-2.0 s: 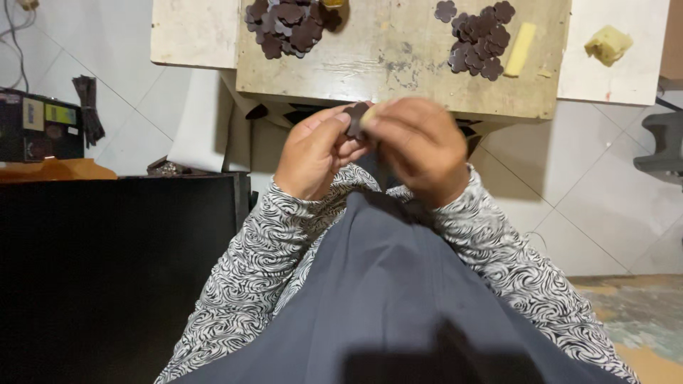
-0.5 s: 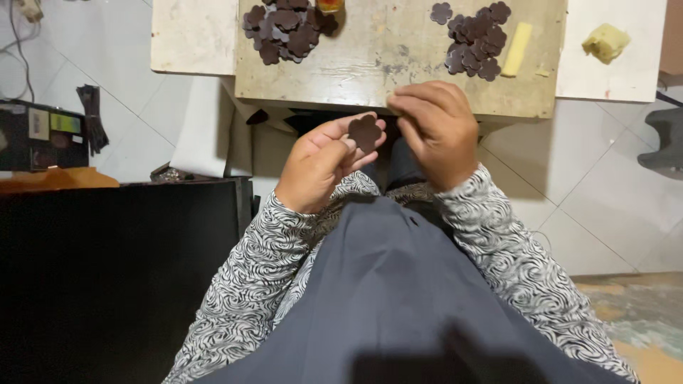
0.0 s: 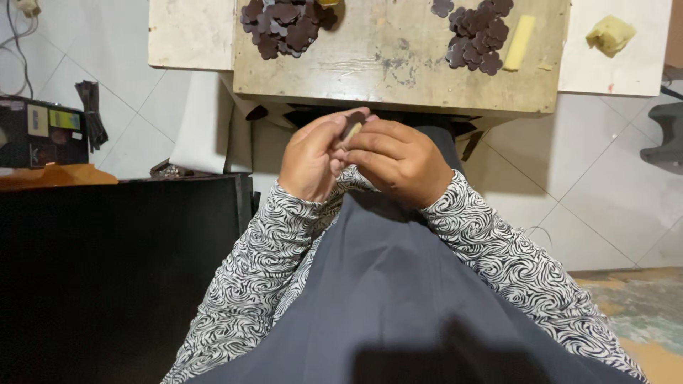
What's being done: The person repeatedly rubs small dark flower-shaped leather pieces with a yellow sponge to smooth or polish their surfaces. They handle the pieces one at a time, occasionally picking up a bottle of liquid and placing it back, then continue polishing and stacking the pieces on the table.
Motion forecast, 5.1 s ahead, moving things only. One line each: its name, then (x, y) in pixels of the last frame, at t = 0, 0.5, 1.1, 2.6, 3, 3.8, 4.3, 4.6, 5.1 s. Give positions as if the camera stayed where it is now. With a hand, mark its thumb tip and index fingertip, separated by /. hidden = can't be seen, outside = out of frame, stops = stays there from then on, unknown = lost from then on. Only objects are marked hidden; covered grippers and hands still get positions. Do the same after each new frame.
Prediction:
small folded yellow sponge: (353, 131) (416, 141) (407, 139) (414, 140) (418, 138) (353, 94) (366, 98) (361, 102) (365, 104)
dark leather flower piece: (352, 124) (329, 119) hidden hidden hidden hidden hidden hidden hidden
dark leather flower piece: (443, 6) (443, 6) (443, 6) outside (442, 40) (393, 74) (335, 114) (339, 101) (345, 104)
left hand: (336, 117)/(363, 110) (318, 110)/(327, 109) (342, 70)/(313, 42) (432, 14)/outside (418, 44)/(407, 44) (358, 98)/(374, 82) (348, 110)/(363, 88) (348, 102)/(365, 85) (349, 107)/(363, 92)
right hand: (356, 159)/(344, 151) (418, 138)/(412, 127) (408, 136)/(402, 124) (417, 137)/(417, 131) (423, 134)/(419, 120) (367, 97)/(358, 82) (374, 102)/(364, 87) (368, 122)/(359, 114) (373, 116)/(366, 106)

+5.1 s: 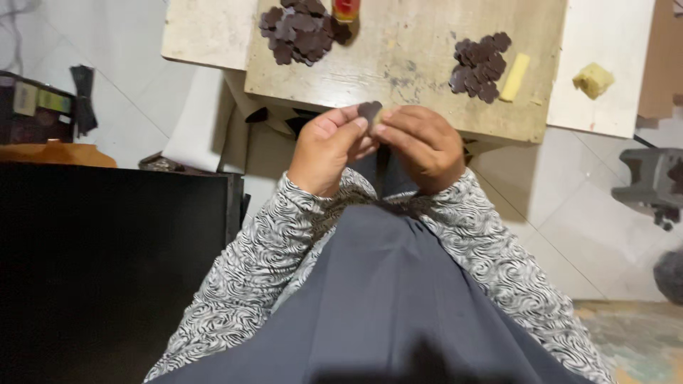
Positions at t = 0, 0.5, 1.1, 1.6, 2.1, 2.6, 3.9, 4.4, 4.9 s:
small folded yellow sponge: (379, 117) (401, 107) (368, 121) (379, 124) (407, 106) (400, 104) (390, 116) (380, 122) (381, 121)
dark leather flower piece: (369, 113) (366, 116) (369, 116) (360, 129) (367, 120) (367, 117) (370, 123) stops
left hand: (360, 118)/(374, 107) (356, 122)/(368, 106) (364, 126)/(379, 112) (363, 135)/(350, 92) (366, 130)/(375, 116) (363, 129)/(374, 114) (358, 123)/(375, 122) (367, 128)/(377, 101) (368, 139)/(377, 103)
right hand: (385, 129)/(380, 119) (399, 115)/(402, 103) (378, 130)/(377, 119) (385, 135)/(382, 117) (408, 123)/(412, 112) (410, 118)/(405, 103) (391, 125)/(390, 115) (388, 131)/(388, 118) (381, 134)/(374, 125)

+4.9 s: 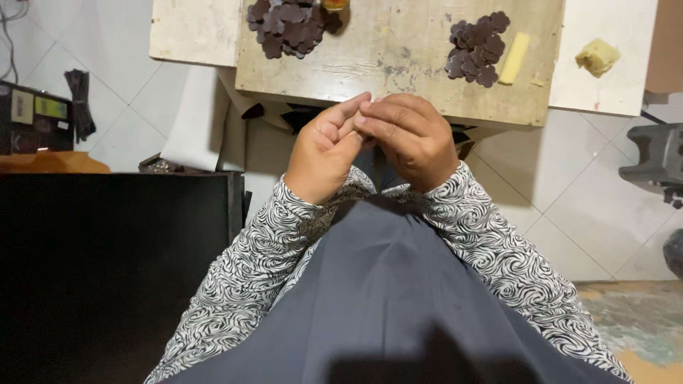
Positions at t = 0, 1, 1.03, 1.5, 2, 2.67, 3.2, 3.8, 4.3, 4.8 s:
small folded yellow sponge: (372, 113) (375, 111) (378, 111) (402, 102) (388, 119) (382, 119) (377, 111) (387, 104) (366, 107) (366, 114)
left hand: (361, 131)/(369, 93) (341, 118)/(355, 95) (340, 117)/(354, 94) (337, 109)/(345, 95) (354, 129)/(355, 94) (356, 123)/(372, 106) (350, 121)/(364, 102) (352, 116)/(361, 98) (357, 119)/(371, 104) (361, 130)/(378, 110)
right hand: (373, 125)/(365, 116) (377, 124)/(375, 114) (377, 127)/(375, 117) (405, 109)/(406, 88) (392, 120)/(390, 107) (384, 118)/(385, 105) (378, 122)/(378, 109) (388, 117)/(386, 111) (376, 122)/(374, 111) (372, 124)/(370, 113)

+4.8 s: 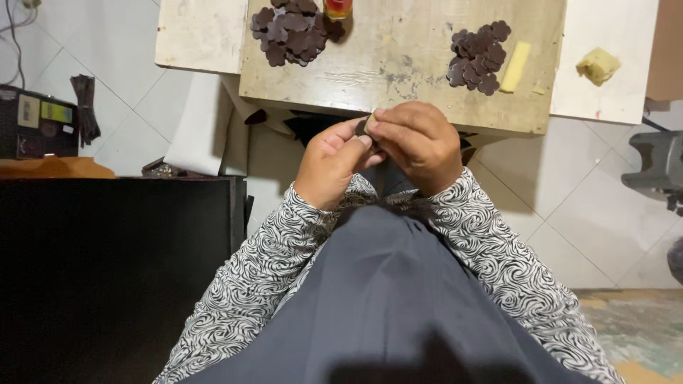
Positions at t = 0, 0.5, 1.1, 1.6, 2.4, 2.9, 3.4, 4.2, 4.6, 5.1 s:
small folded yellow sponge: (370, 124) (394, 112) (373, 126) (392, 113) (378, 136) (395, 112) (370, 136) (358, 122) (366, 124) (356, 125)
dark leather flower piece: (363, 130) (367, 134) (363, 127) (371, 136) (366, 128) (364, 130) (357, 130) (351, 137) stops
left hand: (365, 138)/(381, 118) (359, 138)/(372, 120) (365, 134)/(382, 122) (363, 138)/(378, 122) (362, 133)/(380, 124) (366, 133)/(368, 121) (360, 132)/(365, 130) (350, 137)/(364, 124) (341, 142)/(353, 125) (348, 137)/(367, 125)
right hand: (376, 134)/(374, 122) (395, 120)/(393, 106) (381, 137)/(379, 128) (394, 120)/(394, 106) (382, 145)/(382, 139) (399, 124)/(405, 100) (383, 150)/(380, 135) (376, 133)/(372, 120) (374, 126)/(373, 118) (372, 135)/(371, 124)

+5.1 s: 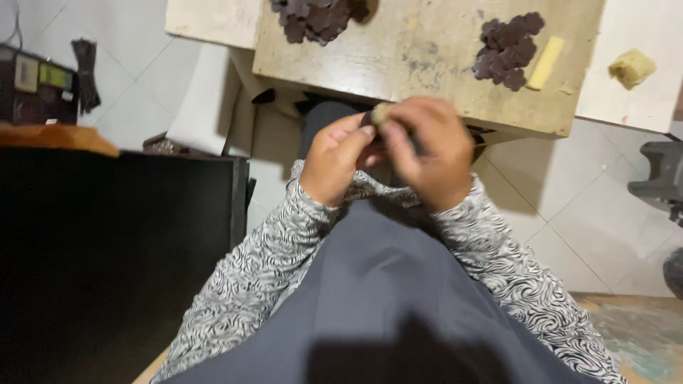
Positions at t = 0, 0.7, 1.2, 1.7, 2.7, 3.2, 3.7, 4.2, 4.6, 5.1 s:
small folded yellow sponge: (380, 114) (384, 117) (381, 127) (398, 115) (396, 139) (403, 116) (412, 112) (401, 111) (406, 113) (388, 118)
dark leather flower piece: (370, 124) (381, 131) (376, 120) (371, 119) (378, 124) (381, 127) (379, 131) (378, 131) (381, 139) (376, 141)
left hand: (367, 125)/(388, 114) (379, 135)/(390, 116) (369, 116)/(393, 115) (354, 117)/(375, 115) (384, 134)/(391, 131) (382, 132)/(396, 119) (372, 136)/(387, 121) (370, 136)/(386, 120) stops
right hand: (395, 126)/(396, 114) (393, 122)/(393, 111) (390, 134)/(390, 122) (399, 125)/(400, 110) (403, 133)/(401, 122) (414, 121)/(414, 106) (417, 124)/(415, 107) (407, 126)/(405, 112) (414, 117)/(412, 101) (393, 136)/(392, 121)

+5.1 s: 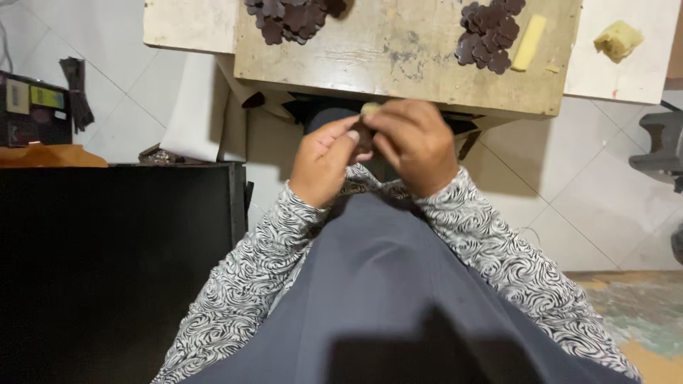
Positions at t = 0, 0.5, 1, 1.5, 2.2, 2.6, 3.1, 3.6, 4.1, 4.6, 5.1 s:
small folded yellow sponge: (370, 110) (361, 121) (366, 119) (370, 110) (366, 120) (369, 189) (421, 148) (430, 135) (430, 128) (450, 134) (468, 135)
dark leather flower piece: (362, 134) (362, 113) (361, 111) (366, 133) (354, 137) (357, 140) hidden hidden hidden hidden hidden
pile of dark leather flowers: (286, 17) (286, 17) (286, 17) (286, 17) (286, 17) (286, 17) (286, 17) (286, 17) (286, 17) (286, 17) outside
left hand: (354, 134)/(371, 117) (346, 113)/(370, 108) (343, 111)/(367, 102) (355, 117)/(366, 95) (331, 97)/(383, 92) (356, 110)/(371, 104) (316, 52)/(312, 46) (343, 2)/outside (362, 13)/outside (367, 11)/outside (337, 10)/outside
right hand: (377, 128)/(374, 112) (364, 142)/(364, 128) (372, 137)/(370, 123) (382, 124)/(375, 108) (380, 141)/(374, 125) (383, 183)/(373, 176) (429, 139)/(422, 131) (437, 130)/(430, 121) (438, 122)/(431, 112) (460, 129)/(452, 119) (478, 133)/(473, 121)

